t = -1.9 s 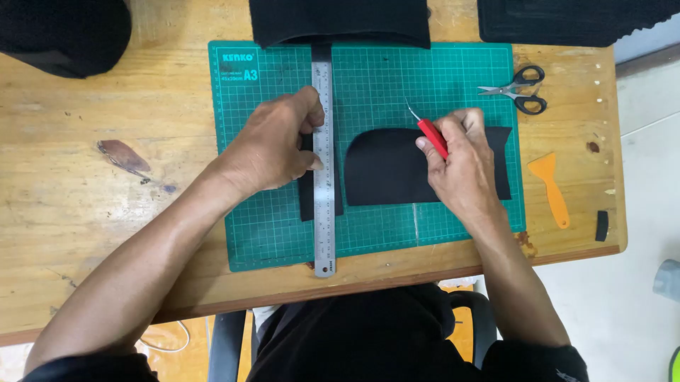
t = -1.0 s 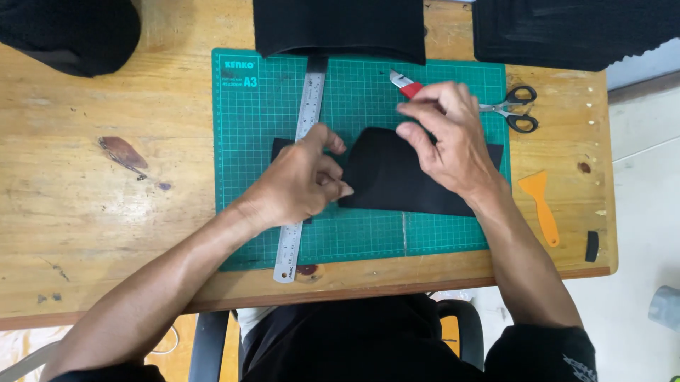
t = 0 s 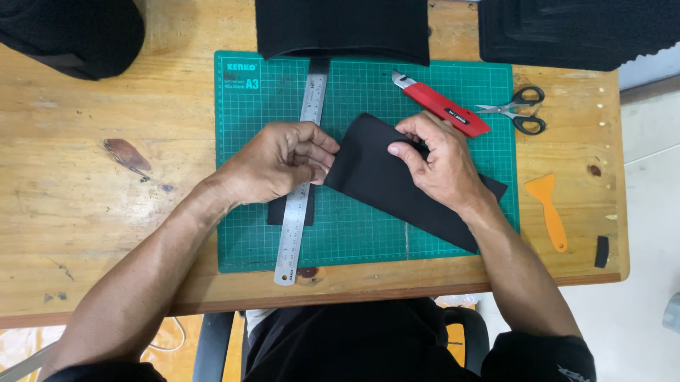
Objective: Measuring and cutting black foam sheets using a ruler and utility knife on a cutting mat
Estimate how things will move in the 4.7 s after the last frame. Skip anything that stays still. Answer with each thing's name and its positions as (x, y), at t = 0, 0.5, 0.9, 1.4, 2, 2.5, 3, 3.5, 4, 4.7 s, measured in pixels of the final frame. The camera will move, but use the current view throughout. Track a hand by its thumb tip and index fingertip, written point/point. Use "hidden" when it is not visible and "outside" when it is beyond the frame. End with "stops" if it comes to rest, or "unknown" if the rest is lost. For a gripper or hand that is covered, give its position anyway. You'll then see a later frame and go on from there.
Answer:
long black foam sheet: (411, 185) (411, 184) (411, 185) (413, 184) (407, 184) (403, 185) (357, 180) (335, 104) (354, 4) (346, 4)
left hand: (316, 177)/(336, 155) (321, 173)/(333, 152) (318, 172)/(333, 154) (327, 176)/(334, 151) (319, 158)/(329, 146) (322, 153)/(327, 134) (306, 122)/(313, 105) (246, 60)/(243, 56) (305, 123)/(291, 122) (300, 81)/(283, 22)
right hand: (390, 144)/(395, 132) (391, 143)/(395, 134) (393, 143)/(397, 132) (396, 139)/(402, 129) (401, 136)/(408, 134) (402, 138)/(403, 123) (386, 156)/(386, 132) (391, 110)/(384, 100) (426, 7)/(421, 1) (389, 46)/(386, 26)

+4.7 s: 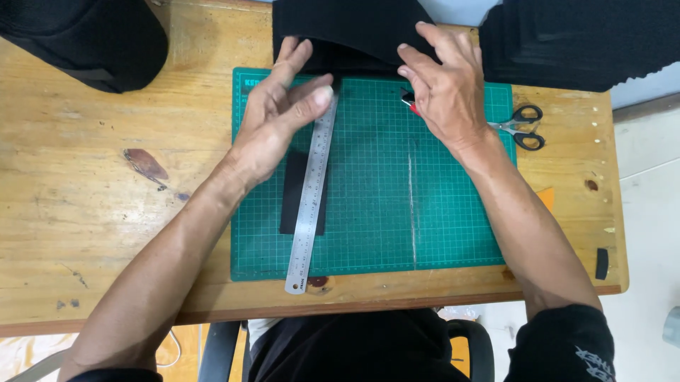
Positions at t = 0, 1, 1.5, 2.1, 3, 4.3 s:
steel ruler: (314, 185) (319, 194) (358, 141) (360, 140) (362, 131) (366, 132)
long black foam sheet: (361, 27) (357, 42) (357, 42) (357, 42) (357, 42) outside
small black foam rectangle: (297, 192) (297, 192) (263, 73) (435, 165) (525, 313) hidden
left hand: (324, 96)/(306, 42) (297, 158)/(298, 160) (225, 48)/(220, 52) (362, 178)/(366, 148) (351, 135)/(349, 123) outside
right hand: (401, 66)/(400, 48) (334, 187)/(330, 179) (380, 148)/(383, 136) (452, 173)/(461, 153) (648, 285)/(627, 251) (446, 131)/(490, 86)

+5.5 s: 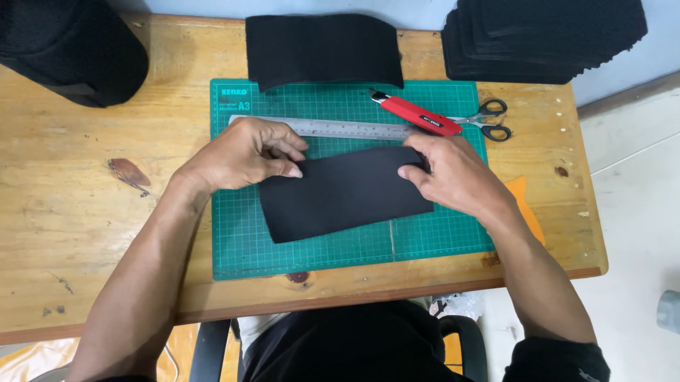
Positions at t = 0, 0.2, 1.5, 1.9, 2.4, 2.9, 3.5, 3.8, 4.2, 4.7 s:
red utility knife: (418, 115) (418, 115) (418, 115) (418, 115) (418, 115) (418, 115) (418, 115) (405, 106) (464, 128) (476, 131)
long black foam sheet: (345, 194) (342, 196) (322, 135) (323, 132) (323, 131) (321, 204) (314, 245) (318, 224) (332, 188) (340, 160)
black-handled scissors: (481, 120) (481, 120) (481, 120) (481, 120) (481, 120) (481, 120) (481, 120) (481, 120) (493, 106) (491, 103)
left hand: (297, 173)/(307, 155) (295, 174)/(303, 159) (267, 109)/(254, 90) (262, 104)/(254, 90) (260, 101)/(254, 91) (285, 146)/(309, 161) (327, 214)/(334, 202) (311, 198)/(321, 170) (315, 173)/(321, 144) (308, 157)/(308, 121)
right hand: (403, 169)/(397, 148) (381, 131)/(386, 115) (383, 149)/(381, 141) (377, 154)/(371, 141) (380, 151)/(368, 140) (373, 181)/(360, 184) (352, 189)/(341, 187) (409, 125)/(413, 123) (477, 154)/(488, 134) (379, 160)/(386, 142)

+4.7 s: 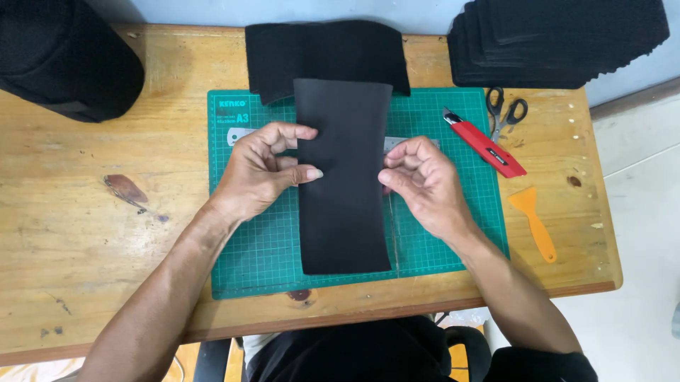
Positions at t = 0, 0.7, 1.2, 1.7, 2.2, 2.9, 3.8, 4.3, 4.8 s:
steel ruler: (391, 144) (391, 144) (391, 144) (391, 144) (391, 144) (391, 144) (391, 144) (374, 165) (381, 195)
long black foam sheet: (342, 175) (351, 177) (340, 162) (342, 152) (347, 144) (348, 149) (349, 189) (324, 171) (319, 135)
left hand: (309, 172)/(308, 135) (305, 167)/(313, 127) (294, 167)/(306, 118) (292, 157)/(295, 118) (299, 160)/(302, 122) (302, 154)/(301, 130) (299, 170)/(306, 139) (284, 137)/(284, 133) (280, 130)/(278, 127)
right hand: (383, 175)/(390, 156) (386, 169)/(396, 152) (400, 147)/(397, 132) (381, 170)/(384, 152) (387, 167)/(390, 144) (389, 168)/(390, 152) (391, 157)/(391, 137) (382, 182)/(380, 159) (395, 211)/(393, 190)

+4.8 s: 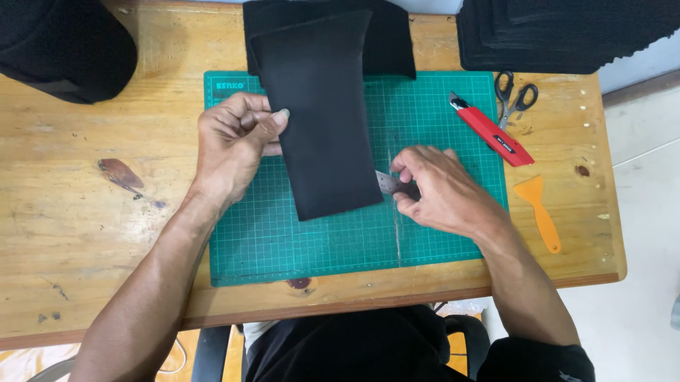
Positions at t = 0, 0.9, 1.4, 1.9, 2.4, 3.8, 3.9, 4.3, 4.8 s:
steel ruler: (385, 183) (381, 88) (393, 90) (355, 184) (333, 207) (313, 215) (304, 217) (283, 217) (273, 224)
long black foam sheet: (322, 119) (307, 116) (318, 136) (341, 141) (328, 147) (366, 145) (365, 148) (363, 148) (364, 140)
left hand: (280, 113)/(279, 110) (265, 107)/(261, 103) (288, 130)/(263, 128) (261, 98)/(299, 162) (325, 209)/(332, 195) (314, 214)/(315, 211) (297, 214)/(302, 214) (329, 229)/(328, 200) (315, 222)/(317, 205)
right hand: (398, 199)/(397, 178) (445, 141)/(444, 148) (470, 145)/(479, 146) (424, 187)/(432, 190) (383, 198)/(386, 198) (396, 136)/(399, 137) stops

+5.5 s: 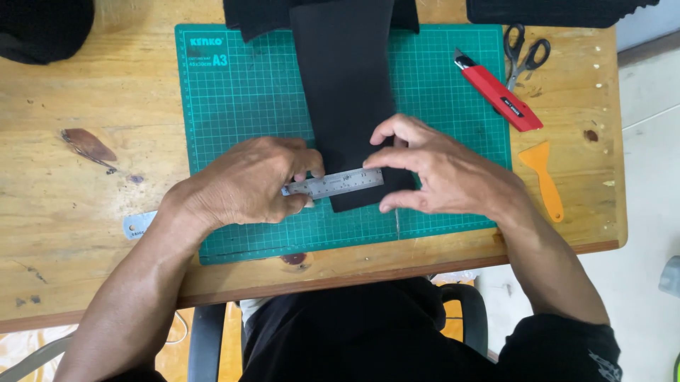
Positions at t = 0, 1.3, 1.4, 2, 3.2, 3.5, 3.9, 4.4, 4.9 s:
steel ruler: (255, 202) (251, 179) (251, 180) (252, 182) (258, 184) stops
long black foam sheet: (348, 101) (337, 70) stops
left hand: (306, 204)/(313, 187) (301, 186)/(310, 169) (303, 187)/(312, 170) (295, 189)/(308, 172) (298, 186)/(310, 171) (297, 187)/(311, 173) (301, 188)/(312, 173) stops
right hand: (383, 214)/(368, 170) (373, 170)/(367, 145) (374, 170)/(367, 145) (378, 166)/(369, 145) stops

